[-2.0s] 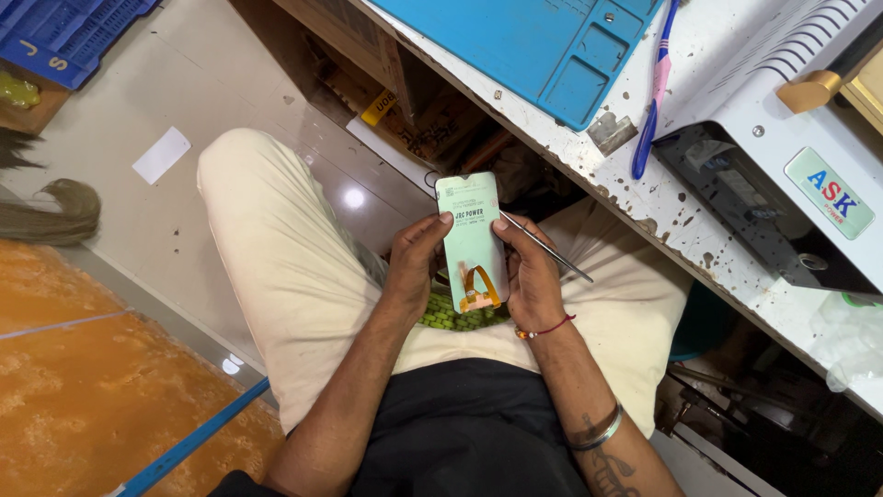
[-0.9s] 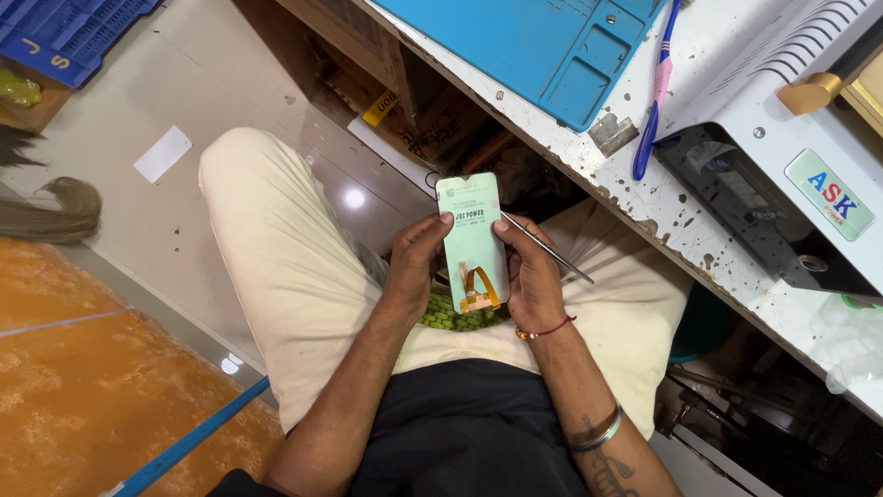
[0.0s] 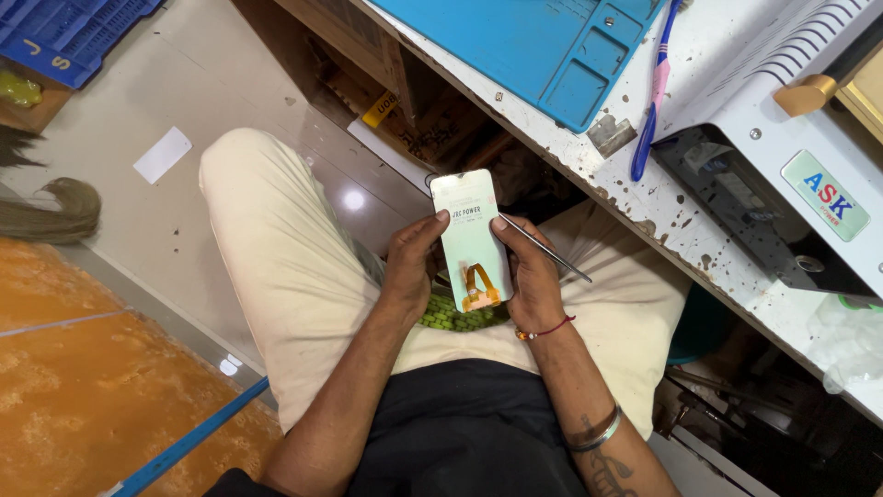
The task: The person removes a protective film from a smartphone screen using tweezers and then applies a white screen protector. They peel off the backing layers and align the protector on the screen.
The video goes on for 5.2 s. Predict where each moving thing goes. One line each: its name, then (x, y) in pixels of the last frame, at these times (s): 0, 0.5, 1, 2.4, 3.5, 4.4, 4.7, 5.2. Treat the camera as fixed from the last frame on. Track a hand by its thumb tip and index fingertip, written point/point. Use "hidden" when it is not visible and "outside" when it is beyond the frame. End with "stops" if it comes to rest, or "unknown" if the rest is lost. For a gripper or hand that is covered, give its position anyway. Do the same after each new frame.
smartphone display panel with orange flex cable: (472, 239) (471, 238) (471, 239) (442, 239) (408, 213) (497, 327) (556, 363) (477, 328)
metal tweezers: (545, 247) (544, 247) (544, 247) (551, 283) (481, 252) (740, 475) outside (881, 413)
left hand: (442, 217)/(462, 226) (442, 215)/(461, 226) (441, 216)/(461, 226) (411, 209)/(431, 210) (374, 234)/(400, 248) (517, 400)/(527, 286) (586, 451)/(569, 259) (530, 362)/(545, 252)
right hand: (500, 223)/(491, 221) (500, 222)/(490, 222) (500, 222)/(490, 221) (513, 236)/(503, 215) (438, 271)/(447, 260) (581, 272)/(629, 222) (591, 284)/(651, 269) (624, 260)/(637, 259)

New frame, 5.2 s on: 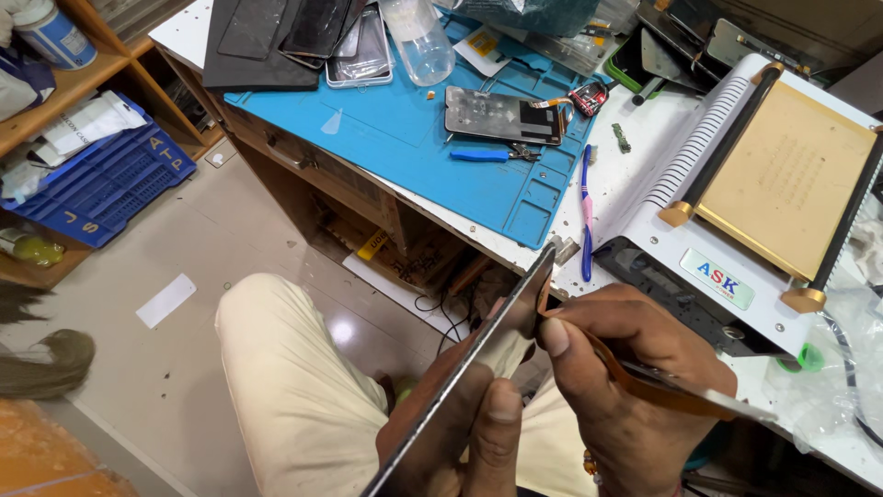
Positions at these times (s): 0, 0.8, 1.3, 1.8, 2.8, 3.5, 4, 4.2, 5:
smartphone display panel with orange flex cable: (466, 373) (396, 365) (380, 328) (384, 327) (501, 385) (458, 375) (377, 340) (384, 318) (380, 294)
metal tweezers: (697, 392) (698, 294) (679, 294) (625, 305) (647, 358) (652, 337) (639, 350) (614, 356) (593, 380)
small translucent adhesive strip: hidden hidden (508, 314) (504, 321) hidden (532, 295) (505, 310) (502, 316) (509, 322)
left hand: (499, 380)/(504, 321) (466, 367)/(476, 351) (434, 341)/(453, 307) (421, 335)/(430, 292) (507, 353)/(489, 296) (483, 375)/(485, 320) (429, 340)/(458, 328) (419, 318)/(454, 305) (414, 292)/(428, 280)
right hand: (550, 321)/(559, 321) (567, 327)/(560, 330) (579, 315)/(570, 314) (573, 306)/(541, 319) (535, 309)/(542, 285) (543, 306)/(540, 303) (536, 328)/(535, 321) (528, 335)/(523, 333) (517, 337)/(521, 327)

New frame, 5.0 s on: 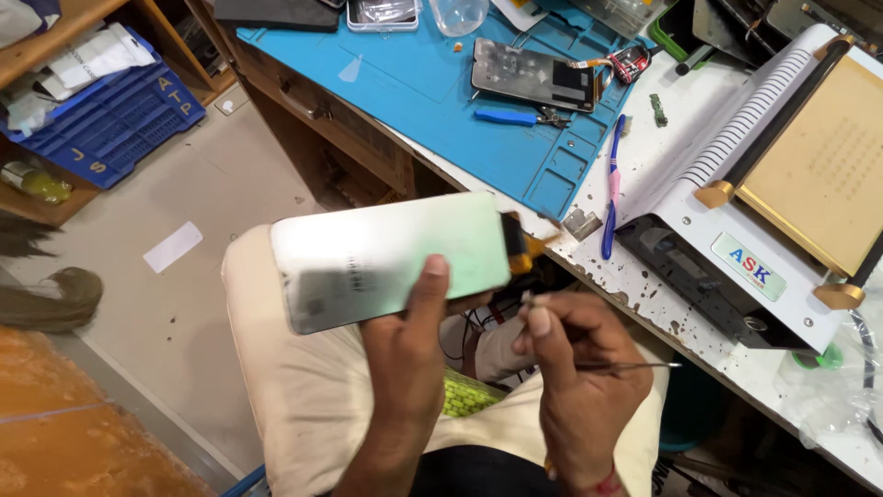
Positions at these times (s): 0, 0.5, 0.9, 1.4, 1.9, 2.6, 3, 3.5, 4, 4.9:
smartphone display panel with orange flex cable: (395, 261) (429, 279) (426, 276) (432, 281) (436, 277) (440, 284) (445, 281) (447, 288) (457, 289) (470, 296)
metal tweezers: (614, 366) (559, 366) (501, 369) (532, 361) (537, 360) (545, 359) (549, 359) (541, 321) (541, 335) (531, 327)
small translucent adhesive strip: (528, 300) (518, 288) (510, 279) (499, 268) (496, 272) (492, 277) (491, 275) (498, 278) (498, 282) (515, 301)
left hand: (431, 261)/(445, 250) (477, 278)/(481, 269) (457, 278)/(488, 286) (490, 299)/(493, 284) (469, 285)/(499, 303) (485, 295)/(496, 281) (489, 301)/(497, 287) (494, 302)/(506, 298) (499, 307)/(511, 302) (510, 320)/(507, 298)
right hand: (536, 316)/(542, 305) (513, 307)/(525, 282) (495, 326)/(487, 286) (519, 324)/(502, 272) (494, 323)/(517, 316) (530, 331)/(502, 290) (526, 329)/(500, 281) (532, 311)/(520, 235) (525, 322)/(509, 277) (523, 296)/(523, 277)

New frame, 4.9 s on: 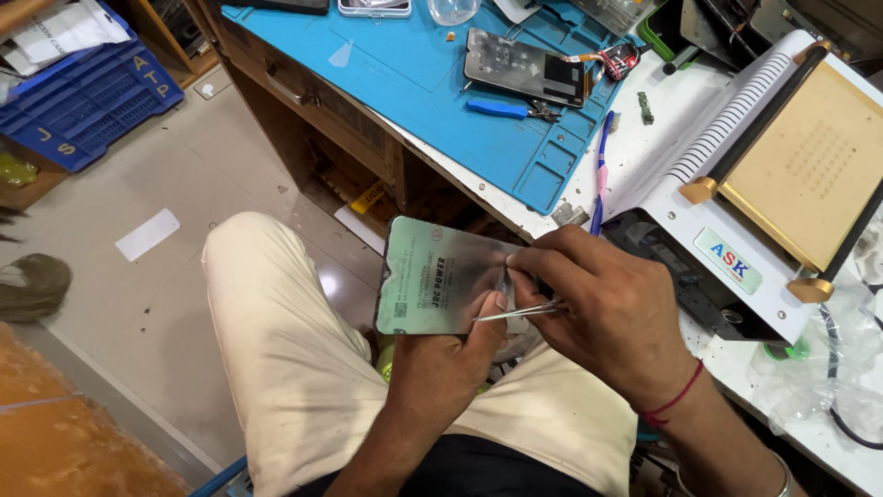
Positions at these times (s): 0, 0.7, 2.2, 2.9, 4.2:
metal tweezers: (524, 311) (549, 307) (551, 324) (547, 299) (572, 234)
left hand: (502, 304)/(498, 284) (507, 304)/(503, 286) (497, 292)/(509, 294) (501, 290)/(505, 284) (503, 310)/(506, 306)
right hand: (517, 280)/(517, 261) (527, 273)/(529, 258) (511, 315)/(518, 269) (510, 285)/(520, 253) (522, 267)/(512, 267)

